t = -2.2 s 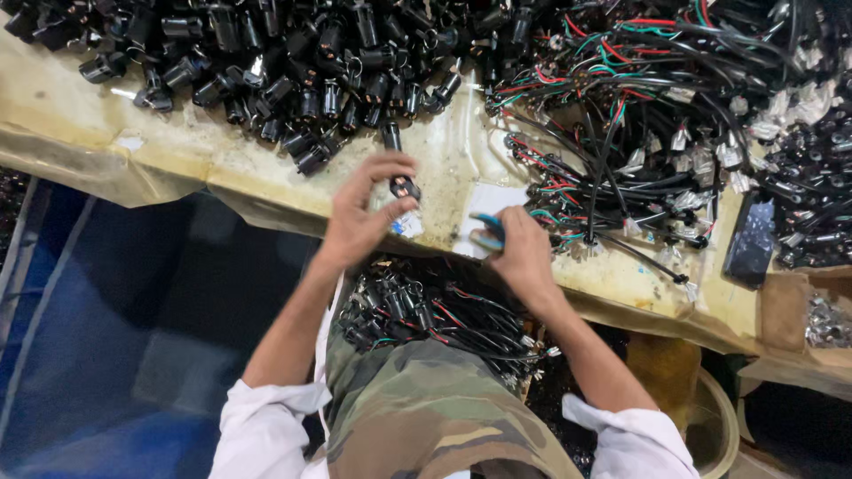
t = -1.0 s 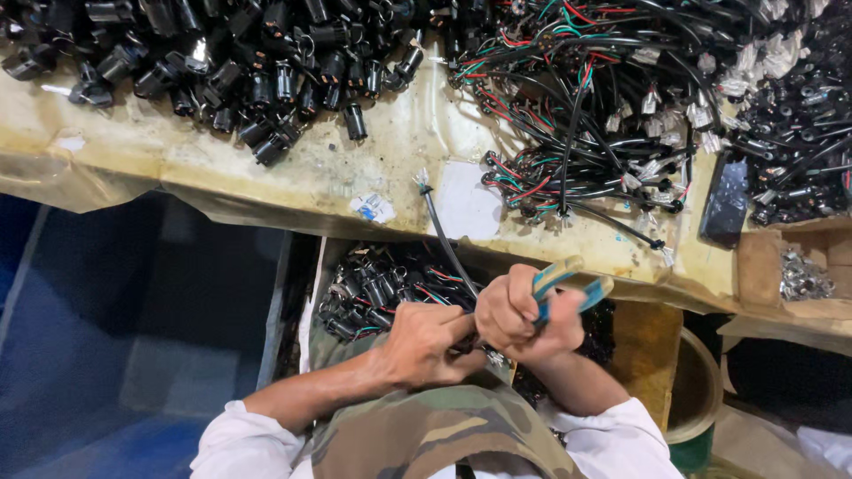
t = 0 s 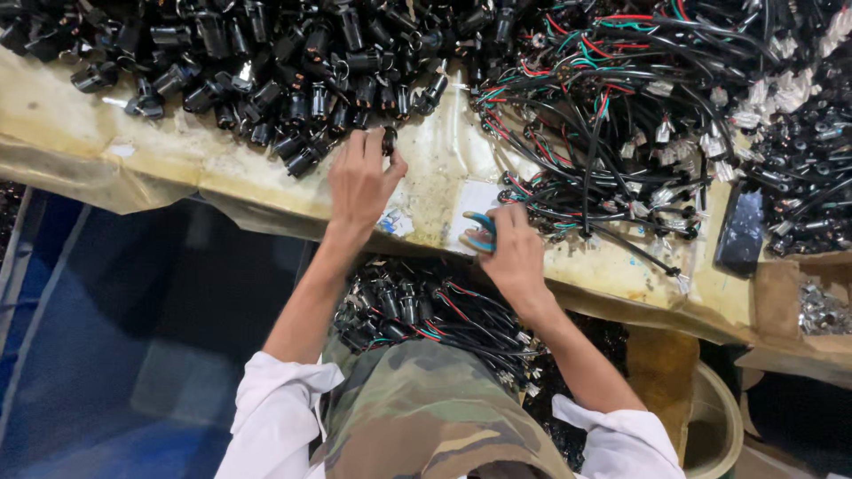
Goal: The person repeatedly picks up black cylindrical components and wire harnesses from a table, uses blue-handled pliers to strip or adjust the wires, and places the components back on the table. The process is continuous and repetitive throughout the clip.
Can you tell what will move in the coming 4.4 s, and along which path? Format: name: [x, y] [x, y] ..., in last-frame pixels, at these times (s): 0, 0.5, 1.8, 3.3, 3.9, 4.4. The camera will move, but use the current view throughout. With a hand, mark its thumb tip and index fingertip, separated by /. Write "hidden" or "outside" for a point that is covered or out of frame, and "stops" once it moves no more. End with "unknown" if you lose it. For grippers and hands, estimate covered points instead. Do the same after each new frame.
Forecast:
blue-handled pliers: [479, 232] [478, 243] [569, 328] [500, 230] [488, 313] [468, 334]
black cylindrical switch: [387, 140] [431, 228] [474, 349] hidden hidden hidden
black cylindrical switch: [302, 161] [302, 161] [302, 161] [438, 256] [450, 310] [437, 331]
black wire harness: hidden hidden hidden hidden [490, 220] [464, 244]
left hand: [400, 144]/[381, 120] [460, 245]/[450, 223] [487, 375]/[470, 350] [435, 239]/[447, 263] [468, 333]/[468, 318] [453, 359]/[450, 347]
right hand: [474, 236]/[489, 218] [483, 247]/[488, 229] [576, 335]/[537, 336] [499, 242]/[506, 225] [483, 317]/[474, 298] [457, 345]/[452, 325]

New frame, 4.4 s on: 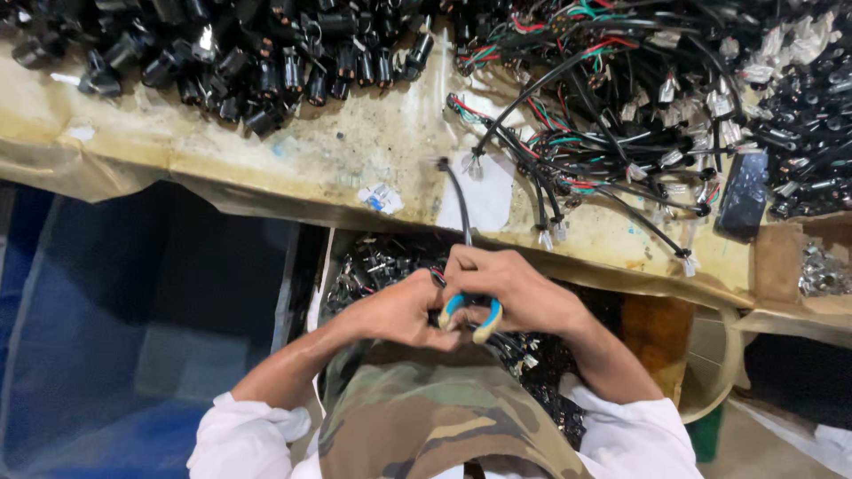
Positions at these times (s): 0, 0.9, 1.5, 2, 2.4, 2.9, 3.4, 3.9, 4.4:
blue-handled pliers: [470, 315] [540, 266] [783, 39] [481, 210] [474, 211] [568, 283] [566, 304] [560, 240] [489, 146]
black cylindrical switch: [437, 314] [463, 331] hidden hidden hidden hidden hidden hidden hidden
black cylindrical switch: hidden hidden hidden [350, 153] [413, 207] [440, 275] [449, 304] [450, 337] hidden
black wire harness: [463, 220] [500, 225] hidden hidden hidden hidden hidden hidden hidden
black wire harness: hidden hidden hidden [577, 221] [548, 211] [550, 188] [476, 216] [503, 268] hidden
left hand: [455, 340]/[451, 327] [469, 353]/[463, 335] [292, 153]/[274, 123] [372, 161]/[343, 138] [429, 221]/[416, 188] [460, 284]/[474, 253] [465, 310]/[462, 292] [460, 361]/[466, 343] [438, 164]/[436, 152]
right hand: [458, 326]/[453, 306] [529, 283]/[511, 293] outside [467, 212]/[475, 195] [485, 226]/[479, 196] [491, 265]/[504, 244] [501, 300]/[511, 293] [564, 247]/[530, 264] [478, 153]/[498, 144]

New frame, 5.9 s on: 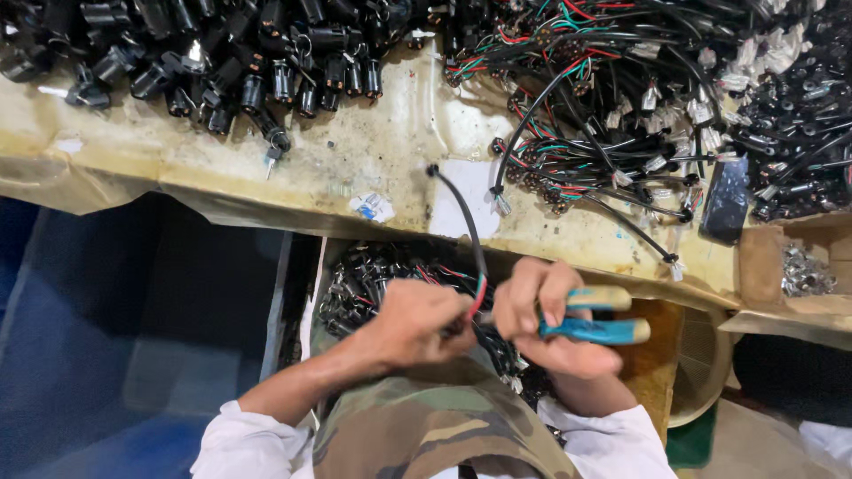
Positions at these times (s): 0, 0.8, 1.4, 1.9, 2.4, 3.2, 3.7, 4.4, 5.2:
blue-handled pliers: [586, 317] [514, 155] [749, 265] [590, 155] [695, 168] [467, 222] [531, 283] [480, 316] [496, 105]
black cylindrical switch: [455, 329] [426, 291] hidden hidden hidden hidden hidden hidden hidden
black cylindrical switch: hidden hidden hidden hidden hidden [422, 257] [434, 290] [435, 318] [425, 355]
black wire harness: [471, 233] [470, 318] hidden hidden hidden hidden hidden hidden hidden
black wire harness: hidden hidden hidden hidden hidden [517, 135] [515, 196] [426, 242] [489, 351]
left hand: [465, 329]/[463, 309] [424, 309]/[448, 293] [640, 105]/[651, 82] [467, 21]/outside [421, 151]/[427, 112] [447, 270]/[442, 253] [462, 300]/[465, 284] [448, 332]/[437, 316] [428, 372]/[426, 353]
right hand: [559, 362]/[533, 319] [512, 170]/[528, 154] [695, 237]/[705, 231] [586, 158]/[599, 135] [672, 143]/[700, 121] [462, 230]/[467, 211] [495, 268]/[501, 263] [443, 317]/[467, 302] [569, 67]/[552, 93]

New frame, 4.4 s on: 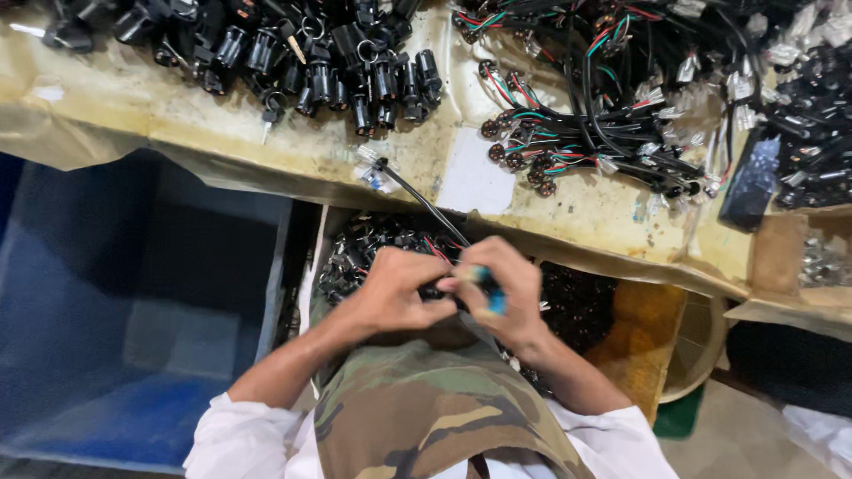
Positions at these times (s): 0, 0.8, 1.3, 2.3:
blue-handled pliers: [485, 289] [508, 59] [536, 177] [476, 198]
black cylindrical switch: [434, 289] [423, 325] hidden hidden
black cylindrical switch: [429, 69] [429, 69] [408, 39] [401, 240]
black wire harness: [429, 209] [489, 323] hidden hidden
black wire harness: hidden hidden [466, 156] [498, 110]
left hand: [447, 303]/[436, 287] [426, 343]/[424, 324] [466, 64]/[435, 52] [415, 226]/[430, 234]
right hand: [446, 289]/[471, 274] [594, 18]/[571, 48] [496, 180]/[510, 175] [485, 208]/[484, 185]

